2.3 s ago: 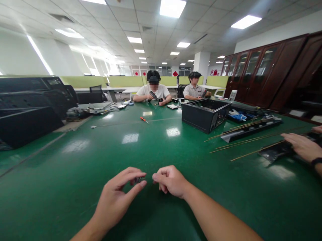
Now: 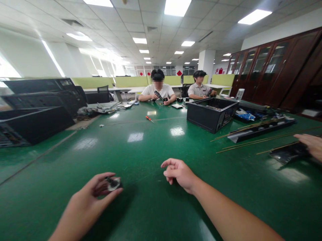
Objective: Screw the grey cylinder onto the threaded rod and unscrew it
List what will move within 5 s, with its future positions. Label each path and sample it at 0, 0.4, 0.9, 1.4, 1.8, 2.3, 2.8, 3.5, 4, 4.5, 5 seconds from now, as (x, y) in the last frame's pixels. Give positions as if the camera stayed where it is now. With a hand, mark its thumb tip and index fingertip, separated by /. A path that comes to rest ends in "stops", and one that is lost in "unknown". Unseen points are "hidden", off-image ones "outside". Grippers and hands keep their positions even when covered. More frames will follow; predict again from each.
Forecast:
grey cylinder with black shaft: (114, 183) (153, 185) (155, 185) stops
left hand: (123, 187)/(117, 176) (160, 188)/(162, 179) (159, 191)/(158, 185) stops
right hand: (164, 174)/(163, 168) (170, 189)/(161, 173) (167, 189)/(161, 179) (165, 190)/(161, 185) (164, 190)/(162, 186) (164, 190)/(163, 187) (164, 190)/(163, 187) stops

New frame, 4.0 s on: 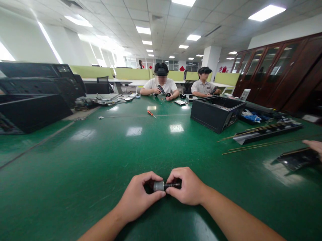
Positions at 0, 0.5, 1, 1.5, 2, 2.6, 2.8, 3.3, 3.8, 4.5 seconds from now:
grey cylinder with black shaft: (159, 186) (159, 186) (159, 186) (158, 185) (157, 185) (156, 183) (156, 183) (155, 182) (154, 181) (153, 180)
thread-like metal coil: (171, 185) (171, 185) (171, 185) (170, 184) (170, 183) (169, 181) (170, 181) (171, 180) (172, 179) (174, 176)
left hand: (164, 192)/(163, 185) (163, 192)/(162, 185) (163, 192)/(162, 184) (163, 192)/(162, 185) (162, 191)/(161, 184) (162, 189)/(159, 181) (161, 188)/(159, 180) (161, 187)/(159, 179) (160, 186)/(158, 179) (160, 184)/(157, 177)
right hand: (168, 191)/(169, 189) (168, 191)/(169, 189) (168, 190)/(170, 188) (169, 190)/(171, 188) (169, 189)/(170, 186) (169, 187)/(170, 185) (169, 187)/(170, 185) (169, 185)/(170, 184) (170, 184)/(171, 183) (171, 181)/(173, 181)

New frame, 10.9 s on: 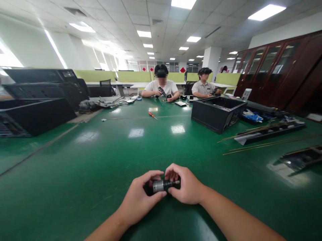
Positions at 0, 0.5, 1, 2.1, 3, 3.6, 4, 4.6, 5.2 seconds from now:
right hand: (172, 191)/(165, 178) (169, 188)/(165, 182) (167, 189)/(164, 182) (167, 188)/(164, 186) (167, 188)/(165, 187) (167, 187)/(165, 186) (168, 187)/(166, 185) (168, 186)/(166, 185) (168, 184)/(167, 184)

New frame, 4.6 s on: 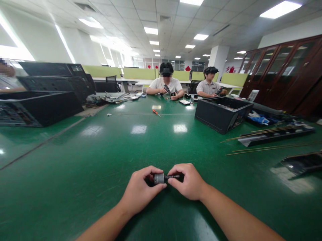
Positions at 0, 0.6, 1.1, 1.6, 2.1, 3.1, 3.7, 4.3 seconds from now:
grey cylinder with black shaft: (159, 178) (159, 177) (158, 175) (157, 175) (157, 174) (156, 173) stops
thread-like metal coil: (171, 177) (172, 175) (173, 174) (173, 174) (174, 172) (177, 172) (178, 170) (179, 169)
left hand: (163, 184)/(162, 175) (163, 182)/(162, 174) (163, 181)/(161, 172) (162, 180)/(161, 171) (162, 179)/(160, 170) (161, 178)/(160, 168) stops
right hand: (169, 181)/(168, 180) (170, 179)/(169, 179) (171, 178)/(170, 178) (172, 177)/(171, 177) (173, 176)/(172, 177) (173, 174)/(173, 175) (175, 172)/(175, 174) (176, 172)/(175, 173)

